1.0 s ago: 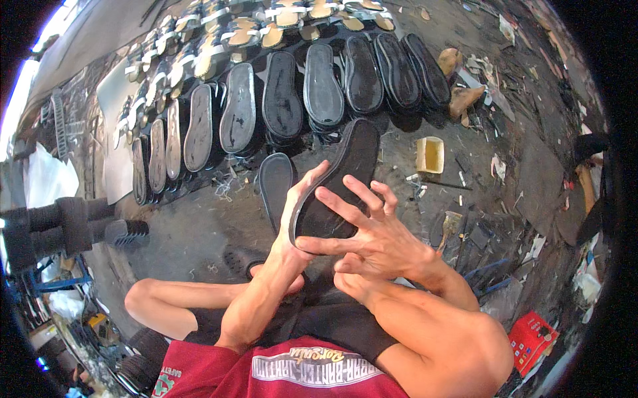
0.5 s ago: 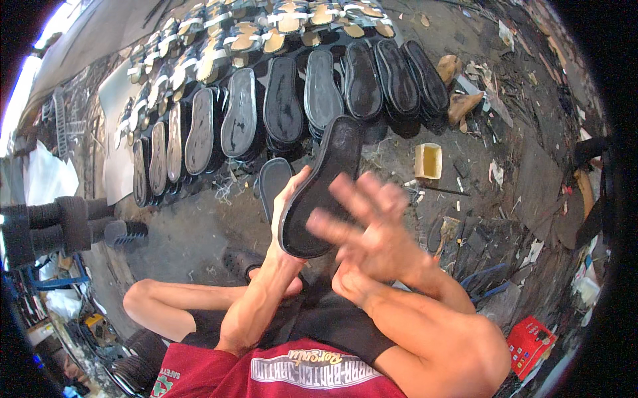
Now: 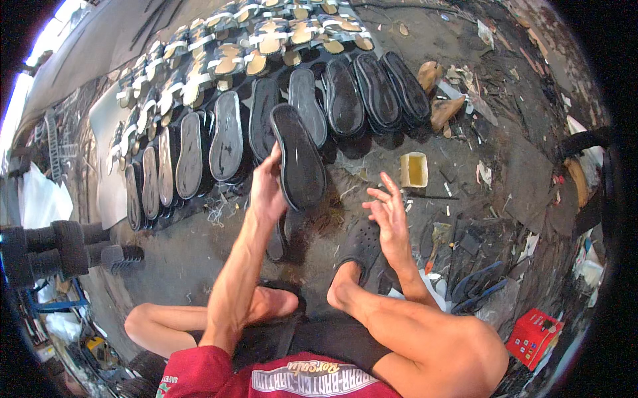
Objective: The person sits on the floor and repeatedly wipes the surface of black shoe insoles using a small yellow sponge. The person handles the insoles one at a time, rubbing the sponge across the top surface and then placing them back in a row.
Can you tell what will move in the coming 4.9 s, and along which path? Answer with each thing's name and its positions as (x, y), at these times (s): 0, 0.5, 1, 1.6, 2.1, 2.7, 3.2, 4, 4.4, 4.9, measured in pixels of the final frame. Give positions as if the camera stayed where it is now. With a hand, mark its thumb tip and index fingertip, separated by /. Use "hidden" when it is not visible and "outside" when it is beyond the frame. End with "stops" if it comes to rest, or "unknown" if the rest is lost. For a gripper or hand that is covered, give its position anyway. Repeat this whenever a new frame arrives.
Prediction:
black shoe insole: (298, 157) (306, 106) stops
black shoe insole: (276, 237) (276, 237) (264, 217) (282, 254) (332, 252) (336, 236) (335, 250) (322, 264) (318, 265) (291, 238)
left hand: (278, 148)/(291, 136) (278, 99)/(275, 91) (285, 222)/(240, 210) (270, 239)/(274, 220) (275, 206)/(328, 197) (298, 218)/(317, 183) (293, 206)/(329, 198) (295, 196)/(336, 199) (290, 190)/(330, 187) (253, 190)/(300, 182)
right hand: (374, 204)/(385, 176) (396, 203)/(404, 183) (446, 195)/(458, 181) (415, 176)/(417, 164) (446, 183)/(399, 173) (331, 221)/(334, 165) (332, 217)/(320, 174) (332, 251)/(311, 214) (328, 261)/(305, 229) (399, 201)/(379, 167)

